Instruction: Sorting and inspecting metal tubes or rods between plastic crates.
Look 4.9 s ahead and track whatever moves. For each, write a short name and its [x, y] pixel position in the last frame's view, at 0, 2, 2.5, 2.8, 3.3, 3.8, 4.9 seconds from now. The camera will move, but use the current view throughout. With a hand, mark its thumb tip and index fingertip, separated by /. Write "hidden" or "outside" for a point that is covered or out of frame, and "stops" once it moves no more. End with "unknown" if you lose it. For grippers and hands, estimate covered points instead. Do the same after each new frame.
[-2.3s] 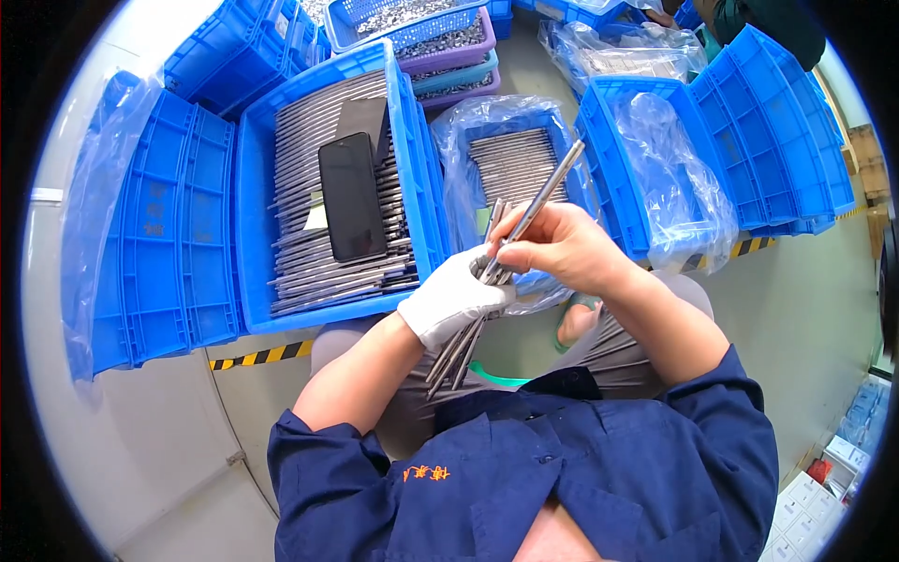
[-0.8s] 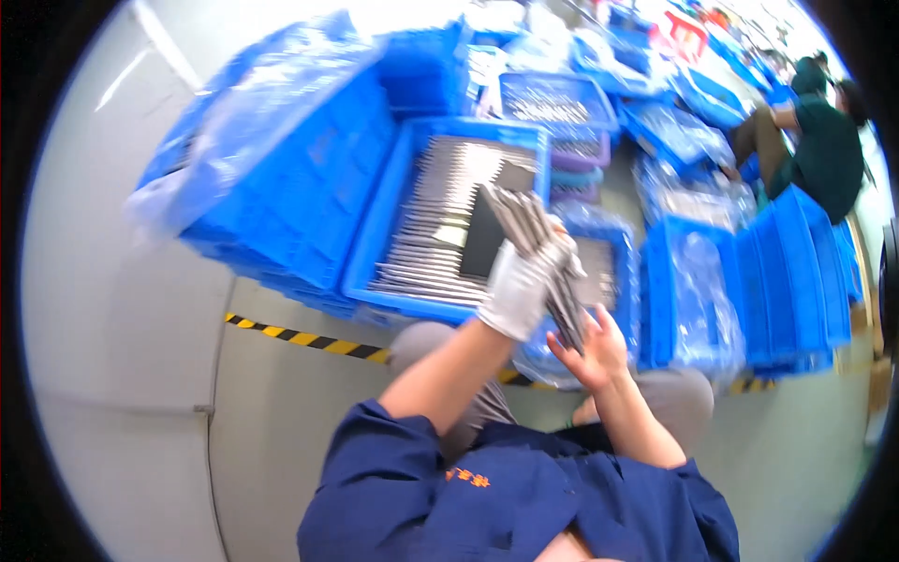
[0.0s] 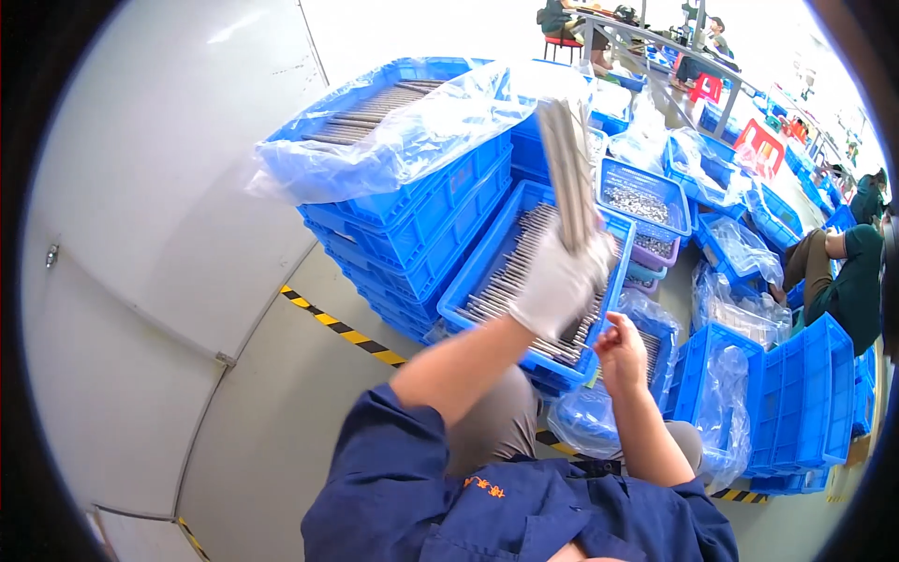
bundle of metal rods: hidden hidden [628, 375] [628, 375] [623, 380] [616, 391] [701, 394]
left hand: [601, 239]/[593, 221] [721, 219]/[732, 182] [636, 388]/[637, 375] [617, 390]/[624, 376] [617, 389]/[627, 378] [617, 404]/[616, 405] [688, 359]/[691, 355]
right hand: [622, 318]/[610, 314] [711, 361]/[708, 352] [745, 419]/[743, 408] [738, 424]/[734, 418] [731, 415]/[727, 418] [730, 414]/[727, 417] [717, 386]/[712, 387]

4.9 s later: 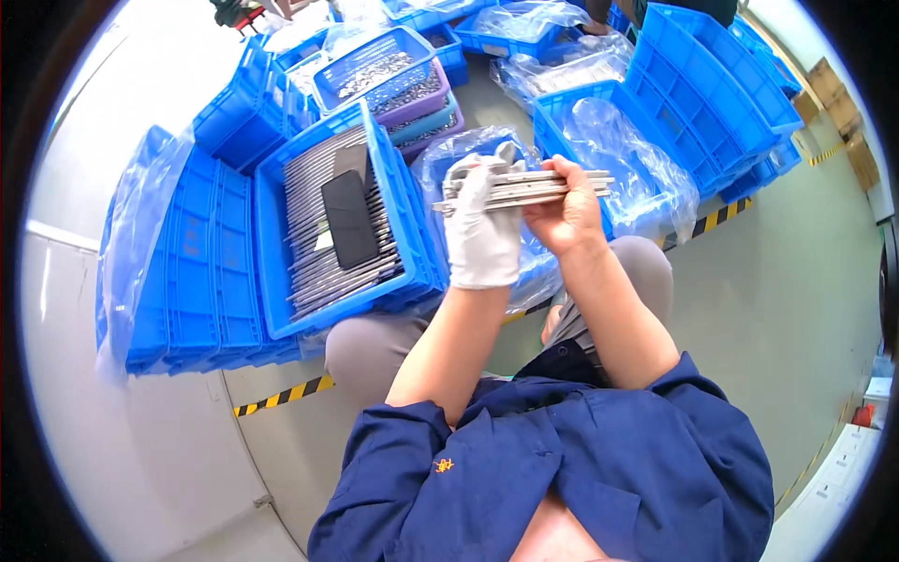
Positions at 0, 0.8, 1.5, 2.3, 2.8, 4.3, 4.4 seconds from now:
bundle of metal rods: [523, 190] [466, 175] [422, 175] [425, 182] [411, 184] [407, 192] [407, 192]
left hand: [471, 170]/[471, 164] [477, 236]/[480, 251] [444, 224]/[450, 238] [449, 238]/[456, 243] [445, 230]/[455, 222] [435, 234]/[440, 229] [435, 234]/[439, 229]
right hand: [559, 157]/[555, 163] [517, 141]/[495, 157] [523, 124]/[504, 117] [489, 189]/[477, 181] [469, 227]/[466, 236] [532, 151]/[525, 139] [532, 149]/[523, 137]

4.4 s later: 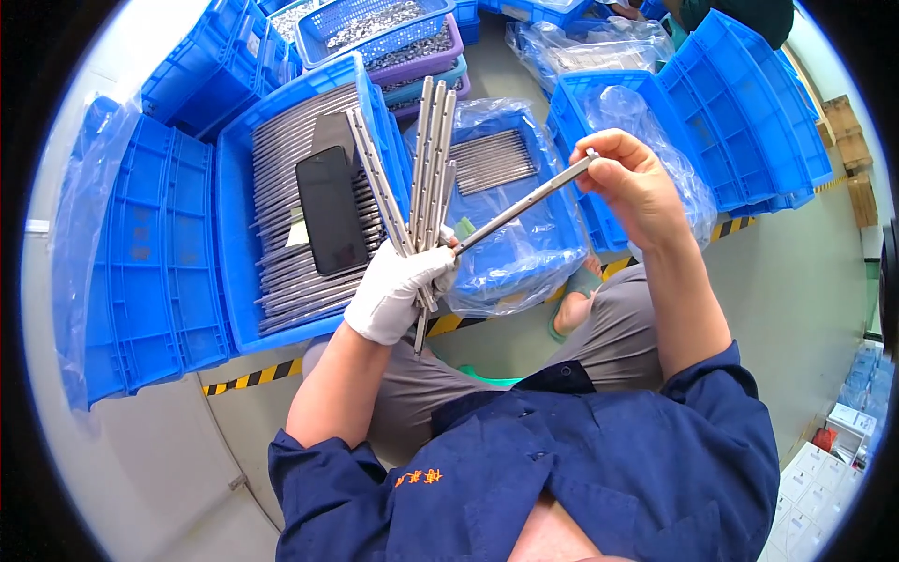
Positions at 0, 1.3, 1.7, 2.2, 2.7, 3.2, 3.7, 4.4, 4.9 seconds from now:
bundle of metal rods: [423, 204] [427, 213] [424, 219] [447, 213] [439, 223] [421, 219] [427, 225] [438, 238] [422, 236]
left hand: [450, 253]/[453, 243] [461, 243]/[468, 240] [463, 250]/[467, 233] [464, 268]/[464, 254] [461, 270]/[462, 247] [453, 237]/[456, 232] [465, 256]/[465, 234] [469, 264]/[472, 257] [447, 230]/[450, 225]
right hand: [596, 167]/[584, 145] [487, 238]/[476, 219] [478, 273]/[475, 285] [547, 164]/[535, 157] [562, 172]/[551, 163] [502, 206]/[490, 201] [466, 313]/[467, 318] [585, 149]/[562, 140] [480, 230]/[472, 225]

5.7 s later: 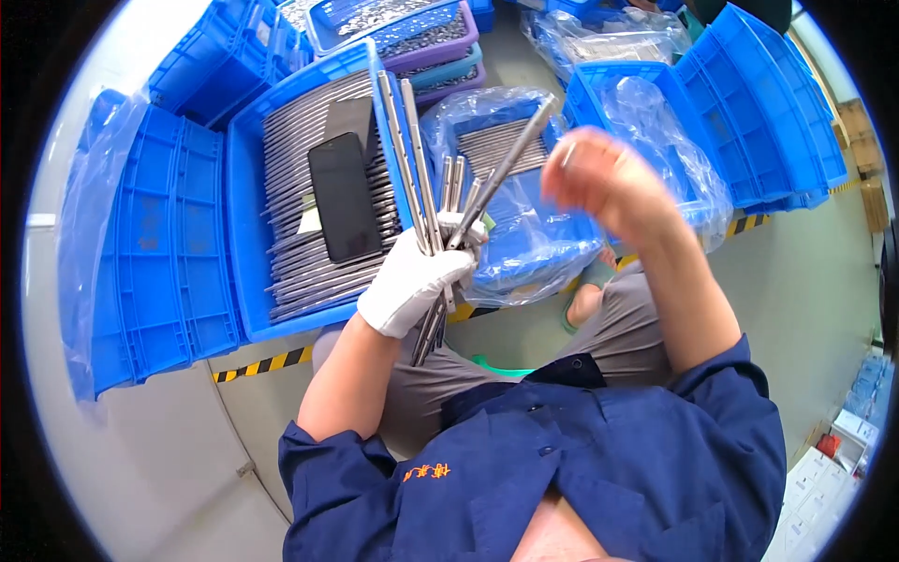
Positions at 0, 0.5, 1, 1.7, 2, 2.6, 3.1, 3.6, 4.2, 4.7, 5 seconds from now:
bundle of metal rods: [441, 236] [463, 242] [438, 235] [396, 226] [492, 267] [485, 258] [470, 260] [459, 254] [476, 278] [499, 287] [494, 287]
left hand: [472, 260]/[480, 235] [490, 274]/[499, 259] [482, 245]/[484, 210] [429, 230]/[430, 191] [527, 320]/[530, 277] [516, 293]/[515, 248] [511, 270]/[506, 229] [491, 249]/[485, 206] [501, 287]/[516, 266] [513, 309]/[534, 293] [516, 301]/[533, 286]
right hand: [564, 194]/[550, 189] [561, 188]/[550, 171] [540, 193]/[522, 211] [528, 339]/[511, 333] [574, 129]/[557, 133] [572, 150]/[557, 150] [527, 205]/[517, 200] [490, 287]/[486, 297] [579, 135]/[560, 137] [583, 160]/[569, 149] [546, 200]/[534, 193]

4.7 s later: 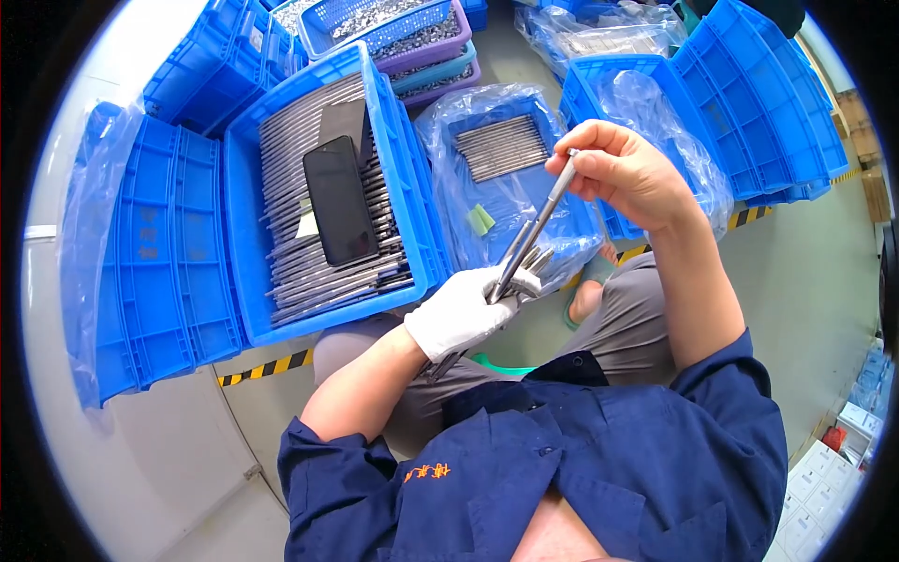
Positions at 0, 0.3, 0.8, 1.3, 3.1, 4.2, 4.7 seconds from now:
bundle of metal rods: [494, 288] [490, 287] [429, 263] [459, 267] hidden hidden hidden
left hand: [510, 309]/[531, 292] [513, 301]/[530, 285] [472, 261]/[444, 173] [484, 240]/[483, 233] [82, 324]/[88, 332] unknown
right hand: [574, 157]/[561, 147] [539, 199]/[527, 192] [566, 145]/[545, 159] [483, 276]/[481, 293] [545, 109]/[550, 126] [627, 149]/[617, 159] [690, 235]/[679, 249]

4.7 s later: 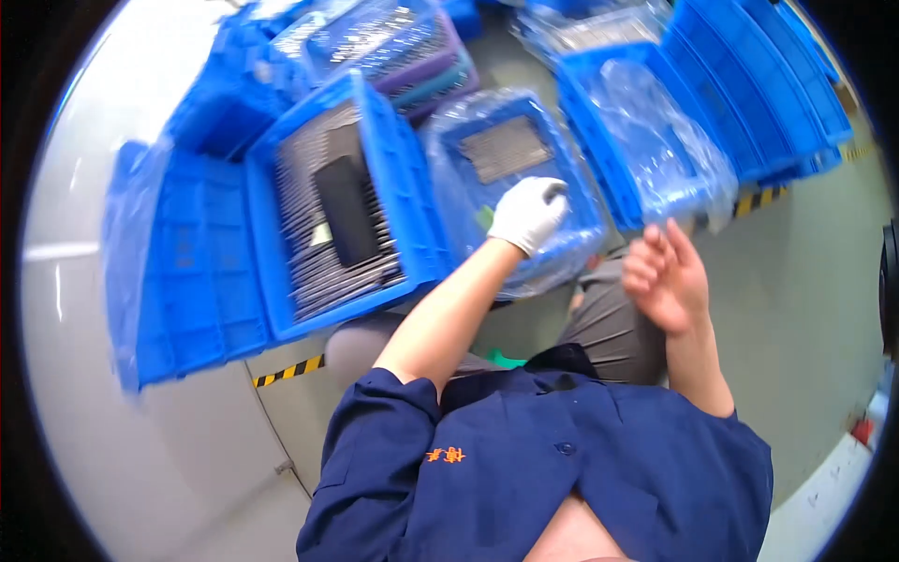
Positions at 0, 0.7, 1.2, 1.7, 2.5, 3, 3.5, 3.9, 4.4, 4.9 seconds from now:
bundle of metal rods: hidden [522, 170] [524, 197] [542, 174] [484, 223] [533, 188] [520, 198] [498, 181] [437, 175] [433, 176]
left hand: [565, 202]/[563, 191] [523, 182]/[518, 156] [527, 190]/[526, 192] [544, 187]/[541, 185] [524, 201]/[511, 197] [409, 202]/[426, 202] [479, 219]/[544, 230] [514, 260]/[527, 242] [456, 225]/[467, 228] [456, 238]/[461, 224]
right hand: [674, 223]/[660, 237] [623, 182]/[615, 194] [617, 184]/[608, 196] [649, 207]/[636, 223] [571, 190]/[538, 180] [594, 123]/[581, 120] [514, 155]/[506, 172] [520, 130]/[497, 152] [514, 169]/[495, 151] [543, 108]/[516, 93]

